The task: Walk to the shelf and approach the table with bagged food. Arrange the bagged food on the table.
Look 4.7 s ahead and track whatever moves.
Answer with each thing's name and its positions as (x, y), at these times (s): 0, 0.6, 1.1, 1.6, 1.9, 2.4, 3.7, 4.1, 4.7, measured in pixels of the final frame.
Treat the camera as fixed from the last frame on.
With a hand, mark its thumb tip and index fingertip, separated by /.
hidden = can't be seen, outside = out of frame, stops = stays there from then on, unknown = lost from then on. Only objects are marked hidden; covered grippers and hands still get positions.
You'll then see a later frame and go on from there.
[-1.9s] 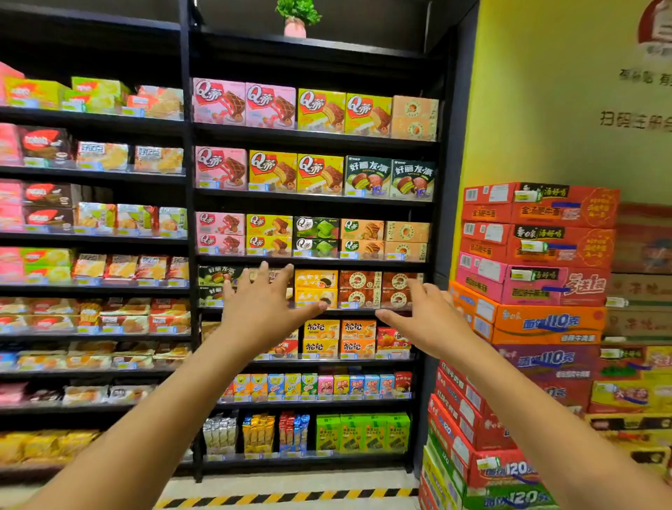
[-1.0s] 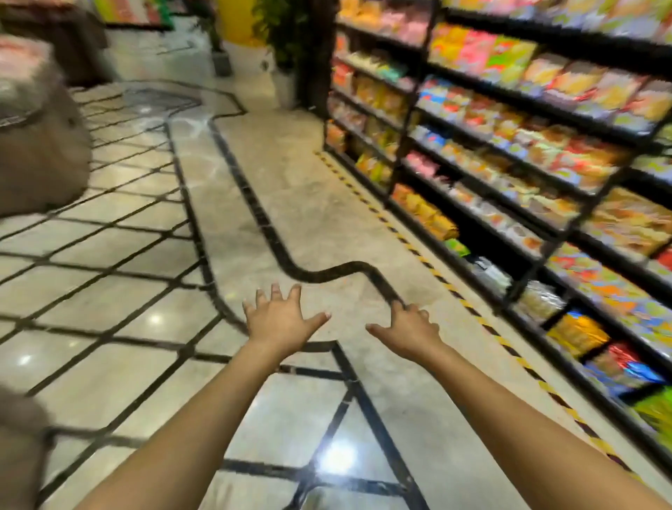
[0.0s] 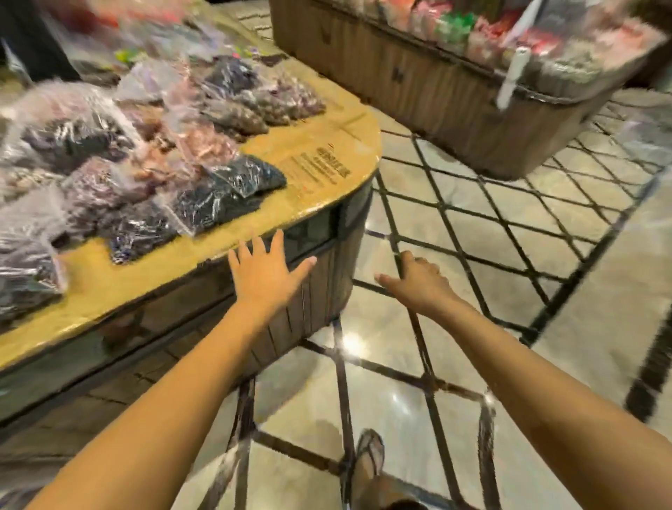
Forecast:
bag of black dried fruit: (229, 76) (229, 76) (229, 76) (226, 77) (229, 76) (242, 103) (245, 181) stops
bag of reddish-brown dried fruit: (184, 93) (184, 93) (184, 93) (184, 93) (184, 93) (184, 93) (184, 93) (181, 102) (197, 73)
left hand: (312, 250)/(275, 222) (255, 114)/(213, 106) (213, 69)/(165, 62) (216, 76)/(173, 89) (222, 85)/(181, 94) (205, 121)/(166, 138) (184, 120)/(153, 115) (172, 94)/(145, 85) (183, 36)/(186, 65)
right hand: (375, 264)/(398, 250) (301, 118)/(312, 109) (262, 69)/(264, 61) (230, 66)/(219, 62) (235, 79)/(239, 64) (262, 97)/(241, 93) (217, 94)/(187, 54) (190, 85)/(160, 70) (196, 57)/(198, 62)

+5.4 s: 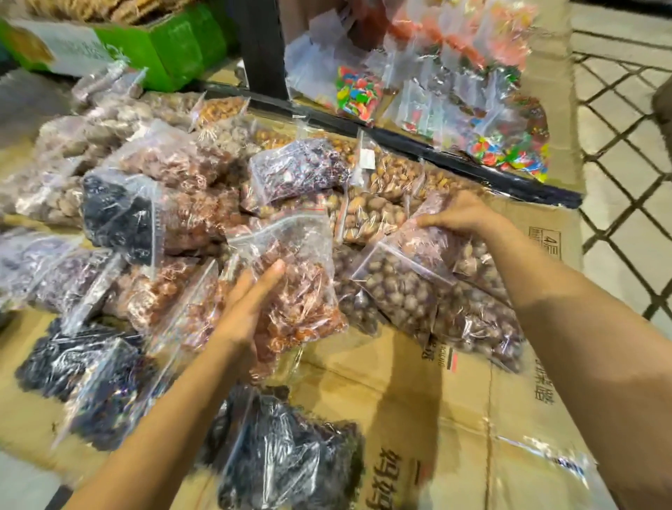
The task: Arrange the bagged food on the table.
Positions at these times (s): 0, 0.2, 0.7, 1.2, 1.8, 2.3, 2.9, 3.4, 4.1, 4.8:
bag of reddish-brown dried fruit: (297, 284) (297, 299) (294, 313) (277, 331) stops
bag of pink dried fruit: (428, 237) (428, 240) (461, 274) (381, 331) (341, 354) (333, 343) (349, 353) stops
bag of purple dried fruit: (299, 170) (299, 170) (299, 170) (299, 170) (299, 170) (299, 170) (299, 170) (299, 170) (275, 170) (160, 261)
bag of black dried fruit: (123, 216) (123, 216) (123, 216) (123, 216) (123, 216) (123, 216) (123, 216) (143, 228) (167, 227) (19, 207)
left hand: (281, 260)/(273, 262) (305, 269)/(292, 265) (283, 316)/(286, 306) (242, 322)/(245, 331) (261, 328)/(244, 285) (262, 342)/(255, 288) (115, 251)/(114, 194) (121, 258)/(151, 182) (127, 235)/(146, 200) outside
right hand: (410, 226)/(444, 217) (415, 225)/(457, 230) (457, 253)/(496, 258) (388, 320)/(393, 312) (335, 395)/(362, 323) (324, 384)/(354, 317) (177, 260)/(229, 234) (216, 174)/(258, 163) (267, 195)/(293, 133) (99, 294)/(227, 237)

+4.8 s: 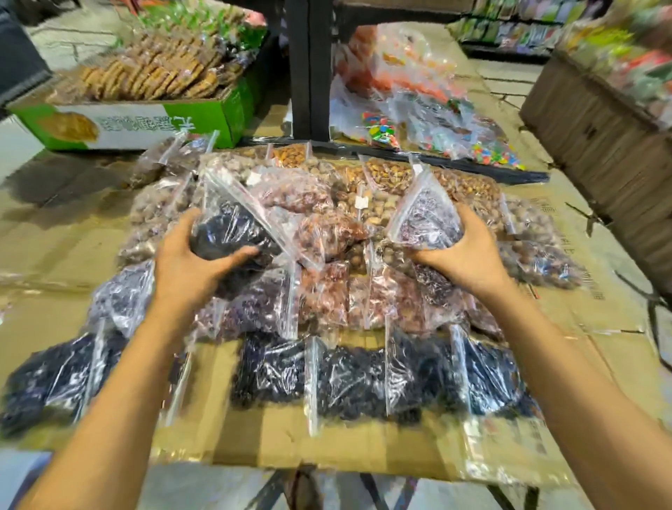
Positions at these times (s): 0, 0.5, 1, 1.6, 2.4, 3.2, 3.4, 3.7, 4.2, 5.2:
bag of purple dried fruit: (425, 226) (404, 313) (341, 321) (307, 342) (31, 260) (79, 292) (73, 292) (62, 292) stops
bag of black dried fruit: (233, 237) (256, 357) (263, 366) (249, 372) (233, 376) stops
bag of purple dried fruit: (281, 223) (281, 223) (281, 223) (281, 223) (281, 223) (281, 223) (281, 223) (281, 223) (267, 232) (235, 231)
left hand: (257, 257)/(228, 226) (270, 382)/(242, 329) (255, 415)/(252, 348) (256, 440)/(234, 335) outside/(20, 259) (71, 285)/(77, 255) (69, 264)/(70, 235) (164, 220)/(155, 174) (268, 211)/(228, 204) (242, 228)/(201, 209)
right hand: (401, 254)/(436, 211) (372, 357)/(410, 281) (293, 361)/(355, 291) (260, 362)/(317, 320) (206, 315)/(247, 297) (187, 293)/(216, 276) (202, 283)/(228, 263) (269, 242)/(306, 222) (310, 233)/(353, 214) (291, 206)/(356, 192)

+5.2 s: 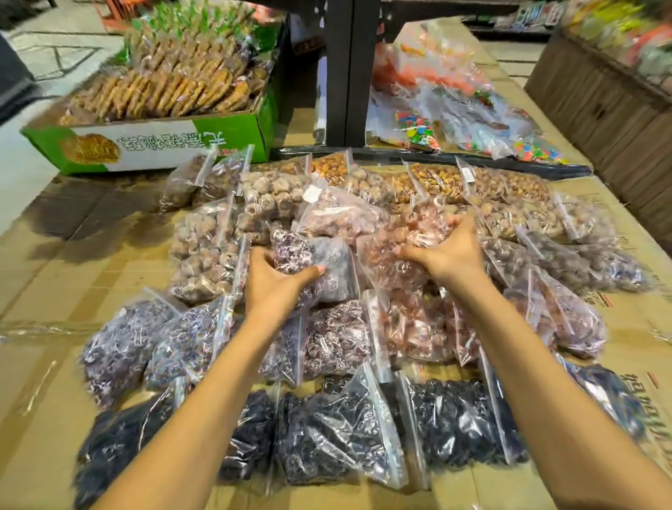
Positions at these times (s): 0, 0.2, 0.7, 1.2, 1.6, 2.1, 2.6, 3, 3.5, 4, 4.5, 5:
bag of purple dried fruit: (312, 268) (260, 266) (28, 322) (88, 348) (57, 352) stops
bag of reddish-brown dried fruit: (404, 252) (380, 249) (195, 303) (180, 336) (260, 378) outside outside (652, 301) (620, 303) (615, 313) (629, 321) (629, 321)
left hand: (321, 264)/(267, 243) (258, 258)/(220, 242) (12, 308)/(19, 310) (40, 335)/(51, 321) (121, 337)/(139, 288) (576, 446)/(533, 362) (633, 354)/(591, 299) (625, 279)/(575, 256) (621, 303)/(551, 294) (627, 311)/(567, 297) (390, 281)/(340, 272) (305, 236)/(259, 213)
right hand: (384, 241)/(438, 215) (360, 239)/(416, 219) (132, 298)/(257, 284) (144, 333)/(233, 321) (230, 396)/(338, 371) outside outside outside (657, 328)/(599, 277) (646, 351)/(591, 288) (502, 254)/(485, 214) (344, 239)/(355, 197)

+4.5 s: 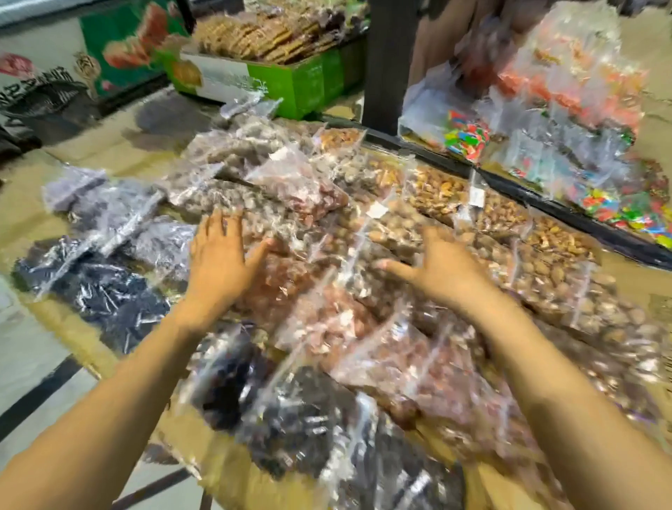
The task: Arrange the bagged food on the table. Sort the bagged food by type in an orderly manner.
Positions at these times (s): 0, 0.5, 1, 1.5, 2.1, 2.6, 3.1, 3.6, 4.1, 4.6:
labelled bag of pink dried fruit: (299, 184) (289, 174) (309, 178) (304, 187) (290, 443) outside outside outside hidden hidden
bag of round beige dried fruit: (250, 142) (250, 142) (287, 139) (225, 138) (57, 384) outside outside outside outside outside
left hand: (266, 239)/(233, 212) (249, 179)/(226, 145) (283, 164)/(281, 122) (225, 166)/(195, 130) (51, 473)/(46, 369) outside/(169, 503) outside outside outside outside
right hand: (376, 263)/(414, 226) (280, 197)/(324, 168) (292, 199)/(340, 171) (285, 214)/(338, 175) outside/(345, 423) outside outside outside/(618, 445) outside/(123, 488) outside

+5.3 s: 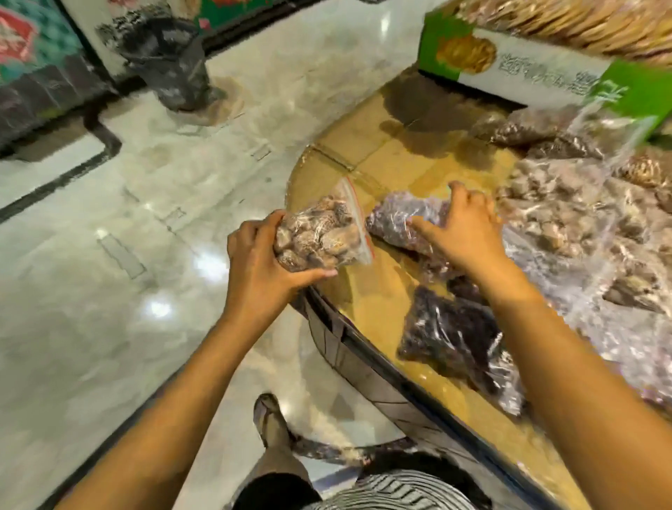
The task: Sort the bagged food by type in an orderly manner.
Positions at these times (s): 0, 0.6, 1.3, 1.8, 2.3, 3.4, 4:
bag of round beige dried fruit: (322, 233) (393, 139) (516, 144) (511, 160) (503, 155) stops
left hand: (332, 265)/(290, 205) (379, 156)/(382, 120) (494, 159)/(500, 131) (481, 173)/(509, 133) (586, 194)/(600, 147) outside outside
right hand: (410, 214)/(453, 189) (432, 189)/(490, 205) (439, 198)/(471, 234) (440, 196)/(471, 234) (582, 307)/(652, 362) outside outside

